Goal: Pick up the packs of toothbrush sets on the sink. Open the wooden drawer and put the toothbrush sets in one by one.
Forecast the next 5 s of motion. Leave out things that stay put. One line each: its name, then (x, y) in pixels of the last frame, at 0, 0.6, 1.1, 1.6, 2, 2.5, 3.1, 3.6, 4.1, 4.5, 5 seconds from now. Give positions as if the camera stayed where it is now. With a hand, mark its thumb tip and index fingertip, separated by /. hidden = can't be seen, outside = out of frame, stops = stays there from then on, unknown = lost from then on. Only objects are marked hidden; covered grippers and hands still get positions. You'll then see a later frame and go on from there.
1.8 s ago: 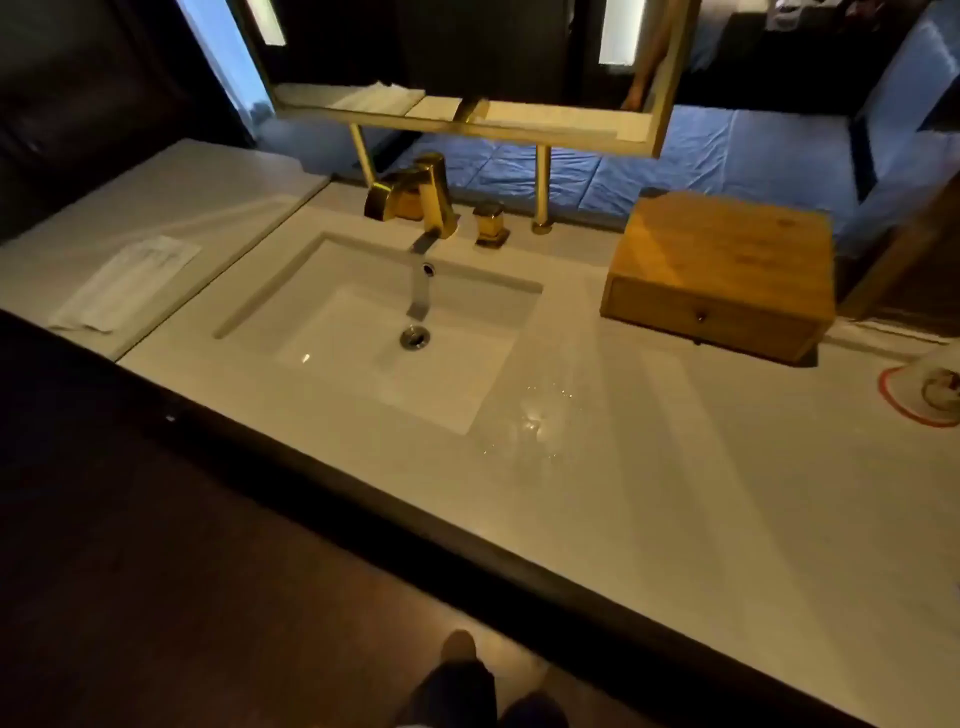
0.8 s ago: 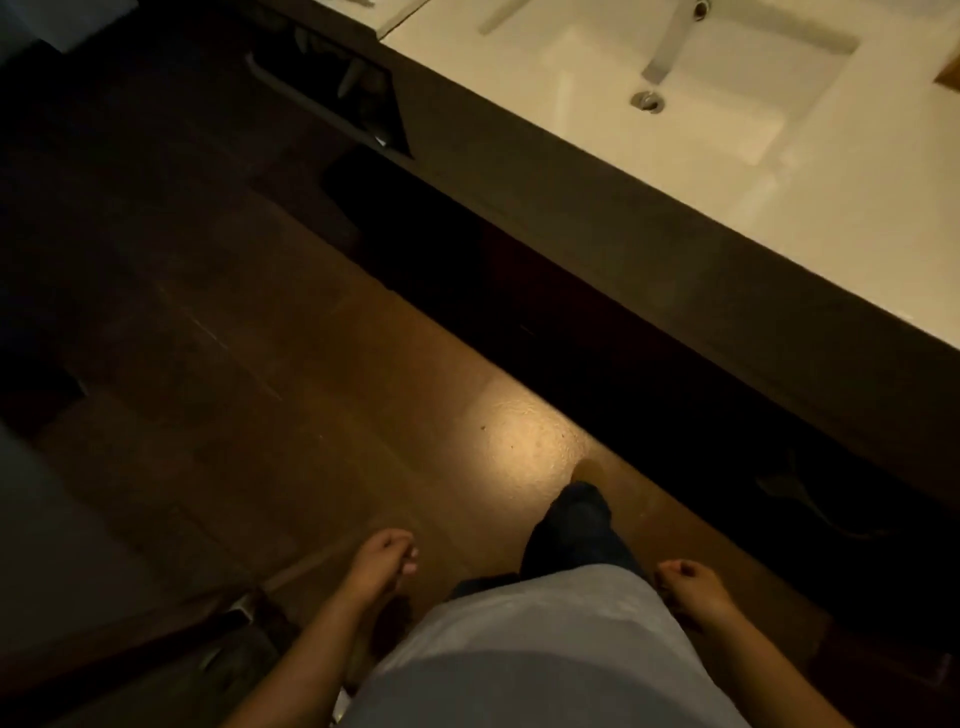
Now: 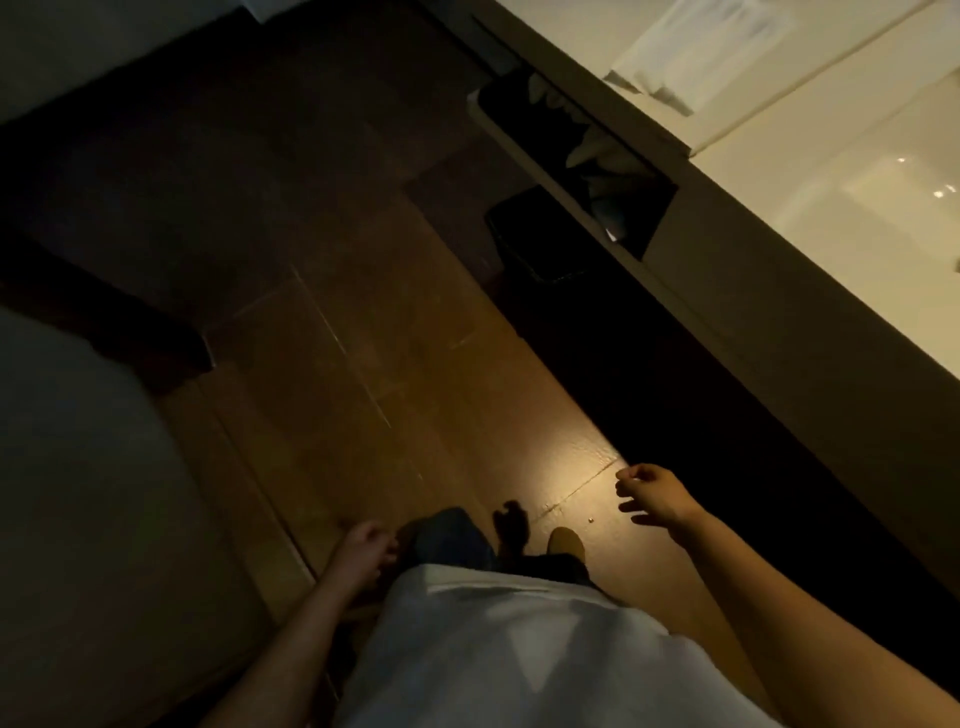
white toothbrush packet: (726, 57) (726, 57) (726, 57) (726, 57) (726, 57) (732, 51) (721, 45) (738, 71) (731, 183) (497, 449) (436, 601)
white toothbrush packet: (701, 48) (701, 48) (701, 48) (701, 48) (701, 48) (702, 42) (709, 45) (732, 65) (728, 171) (495, 442) (435, 596)
white toothbrush packet: (678, 39) (678, 39) (678, 39) (678, 39) (678, 39) (683, 30) (695, 37) (703, 38) (701, 122) (553, 329) (555, 440)
white toothbrush packet: (657, 37) (657, 37) (657, 37) (657, 37) (657, 37) (663, 25) (677, 38) (690, 20) (704, 102) (570, 321) (571, 437)
left hand: (386, 535)/(393, 531) (362, 311)/(371, 316) (426, 253)/(432, 261) (492, 205)/(493, 213) (607, 66)/(629, 61) (664, 38)/(652, 40) (706, 48)/(696, 49) (679, 51)/(690, 40) (672, 124)/(677, 115) (538, 306)/(540, 303) (551, 414)/(546, 415)
right hand: (622, 483)/(617, 484) (540, 471)/(539, 477) (592, 335)/(589, 338) (608, 269)/(607, 272) (653, 88)/(666, 76) (672, 44)/(717, 67) (707, 34)/(722, 44) (716, 73)/(723, 67) (694, 186)/(695, 173) (474, 441)/(474, 440) (414, 589)/(409, 593)

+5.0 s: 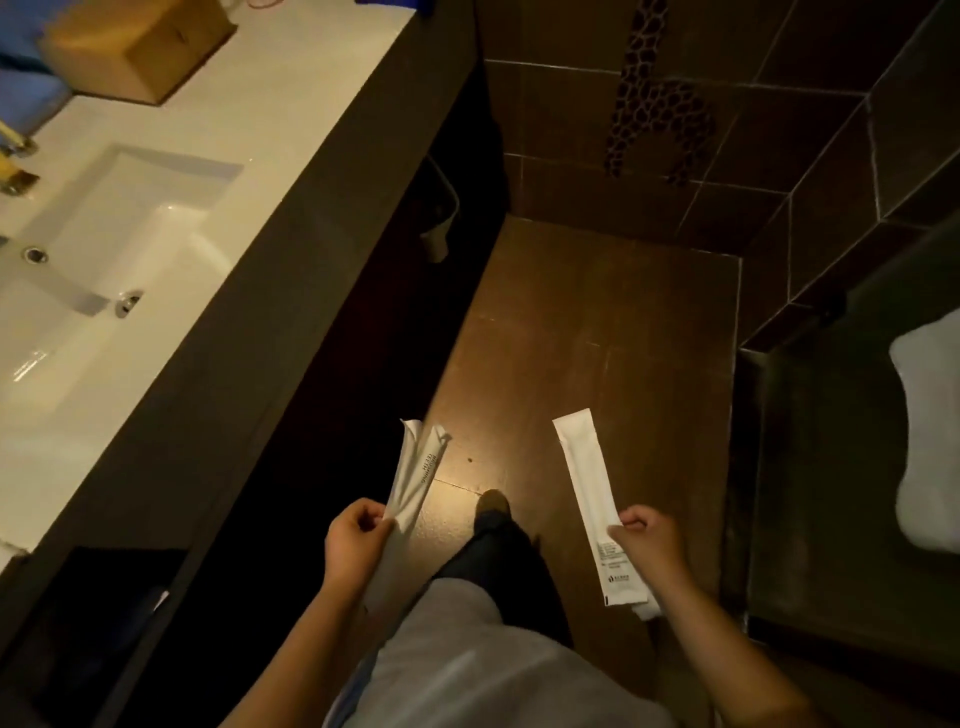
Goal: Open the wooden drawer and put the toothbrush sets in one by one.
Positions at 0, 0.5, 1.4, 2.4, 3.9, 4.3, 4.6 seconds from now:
white toothbrush packet: (598, 507) (669, 390) (621, 153) (527, 94) outside stops
white toothbrush packet: (595, 510) (667, 392) (622, 152) (527, 92) outside outside outside
white toothbrush packet: (411, 500) (486, 335) (532, 244) (464, 131) outside outside hidden
white toothbrush packet: (399, 488) (476, 323) (521, 239) (455, 124) outside outside hidden
left hand: (390, 521)/(393, 522) (468, 342)/(467, 345) (524, 262)/(527, 242) (461, 140)/(463, 136) outside outside outside
right hand: (608, 532)/(612, 532) (686, 407)/(685, 409) (641, 150)/(642, 139) (543, 80)/(543, 70) outside outside outside

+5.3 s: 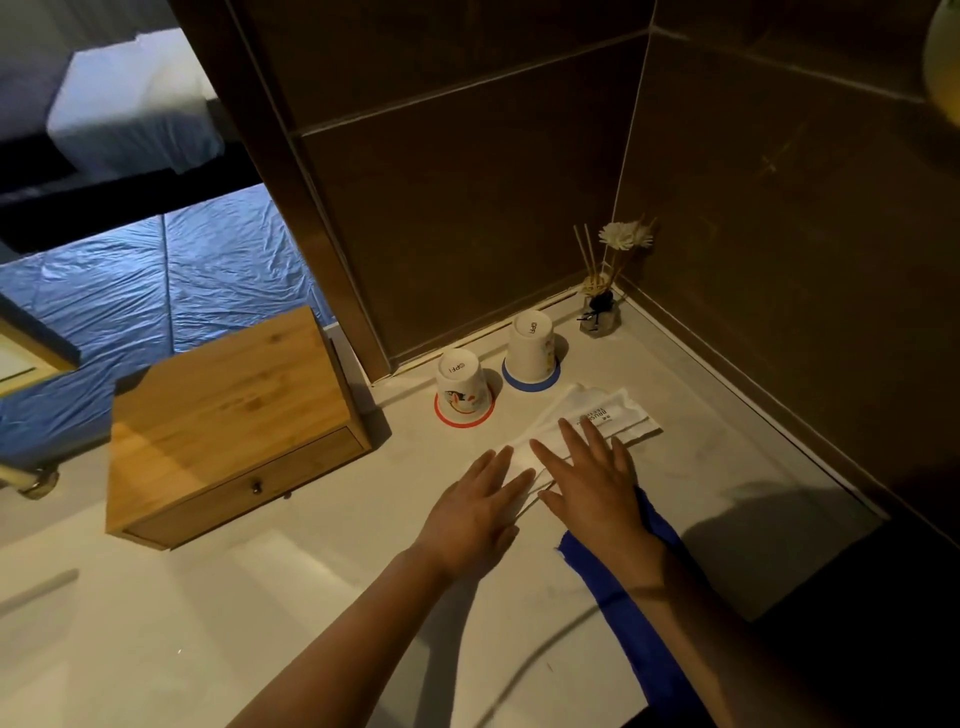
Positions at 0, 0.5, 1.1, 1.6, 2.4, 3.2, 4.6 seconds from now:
wooden drawer with metal knob: (255, 486) (255, 486) (255, 486) (253, 486) (275, 561) (287, 599) (293, 633)
left hand: (513, 526)/(530, 468) (488, 529)/(495, 468) (194, 447)/(195, 403) stops
right hand: (538, 484)/(533, 429) (522, 483)/(521, 430) (267, 491)/(278, 502) (254, 488)/(236, 508) (278, 574)/(258, 593) (292, 603)/(269, 634) (457, 492)/(459, 485)

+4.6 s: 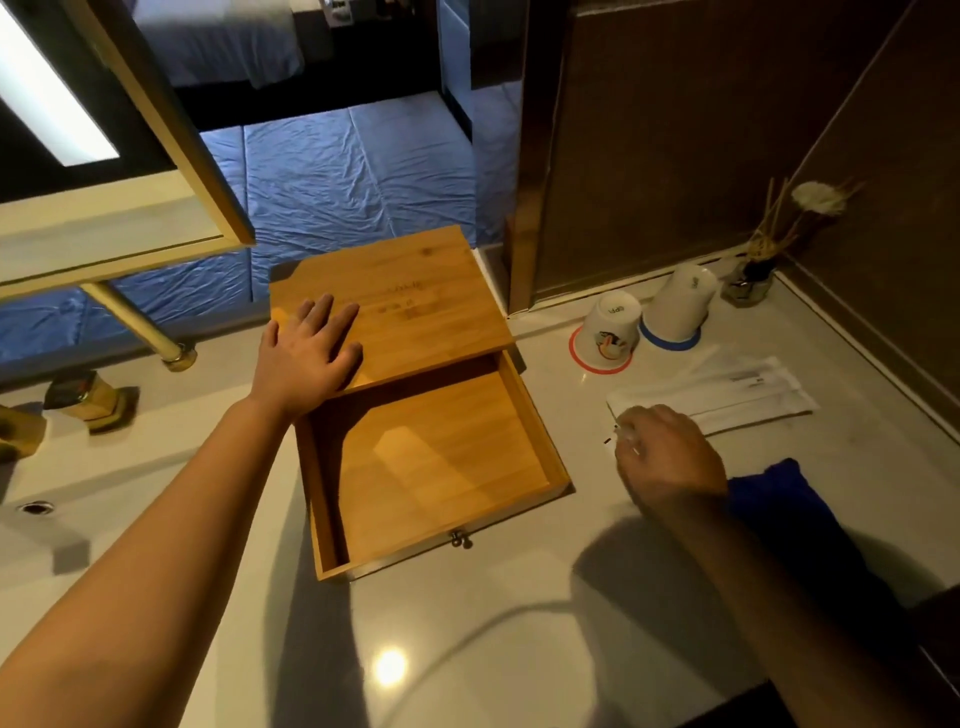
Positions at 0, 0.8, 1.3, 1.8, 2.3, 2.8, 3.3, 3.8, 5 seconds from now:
white toothbrush packet: (701, 395) (631, 360) (425, 389) (414, 425) (410, 438) (399, 403) (394, 393) stops
white toothbrush packet: (726, 414) (726, 414) (726, 414) (726, 414) (726, 414) (726, 414) (726, 414) (726, 414) (635, 373)
right hand: (621, 431)/(618, 425) (604, 371)/(605, 348) (400, 420)/(392, 404) (387, 466)/(370, 440) (414, 480)/(403, 437) (402, 450)/(394, 401) (396, 442)/(392, 390) (610, 436)/(621, 397) (668, 355)/(671, 339)

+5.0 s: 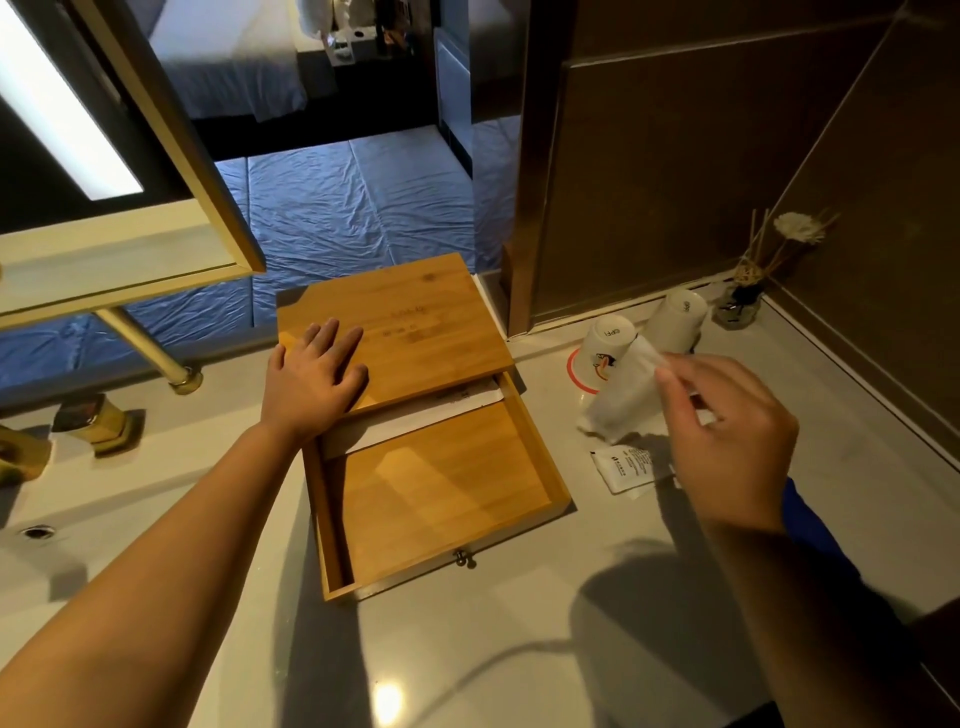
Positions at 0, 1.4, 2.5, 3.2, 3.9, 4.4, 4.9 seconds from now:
white toothbrush packet: (630, 393) (408, 461) (424, 455) (424, 443) stops
white toothbrush packet: (667, 456) (667, 456) (667, 456) (667, 456) (689, 456) (631, 407) (510, 374)
right hand: (660, 375)/(663, 360) (381, 466)/(358, 397) (421, 472)/(402, 447) (408, 456)/(403, 425) (605, 494)/(626, 445) (637, 421)/(631, 407) (509, 323)/(502, 302)

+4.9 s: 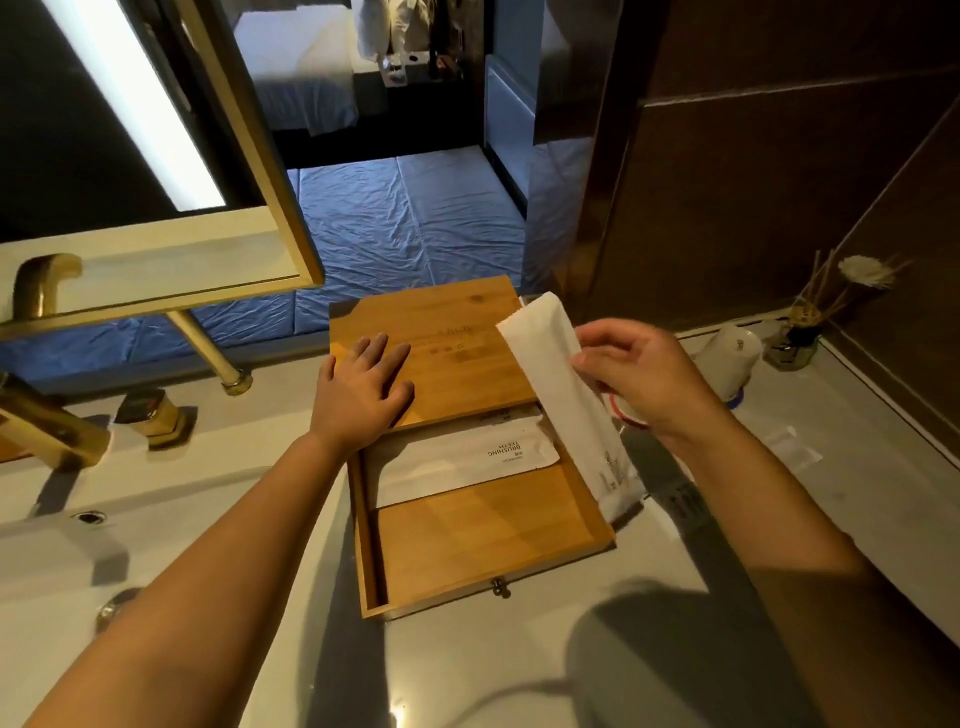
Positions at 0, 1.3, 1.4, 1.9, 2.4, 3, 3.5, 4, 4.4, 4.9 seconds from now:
white toothbrush packet: (573, 408) (473, 510) (473, 510) (471, 511) (463, 509) stops
white toothbrush packet: (746, 476) (746, 476) (746, 476) (746, 476) (732, 481) (696, 470) (613, 408) (557, 430) (481, 426) (471, 537)
right hand: (567, 355)/(564, 334) (471, 504)/(449, 488) (474, 504)/(451, 486) (490, 504)/(468, 478) (642, 527)/(670, 480) (674, 492)/(686, 493) (746, 417)/(741, 401) (555, 352)/(558, 336) (433, 379)/(430, 362) (438, 497)/(426, 481)

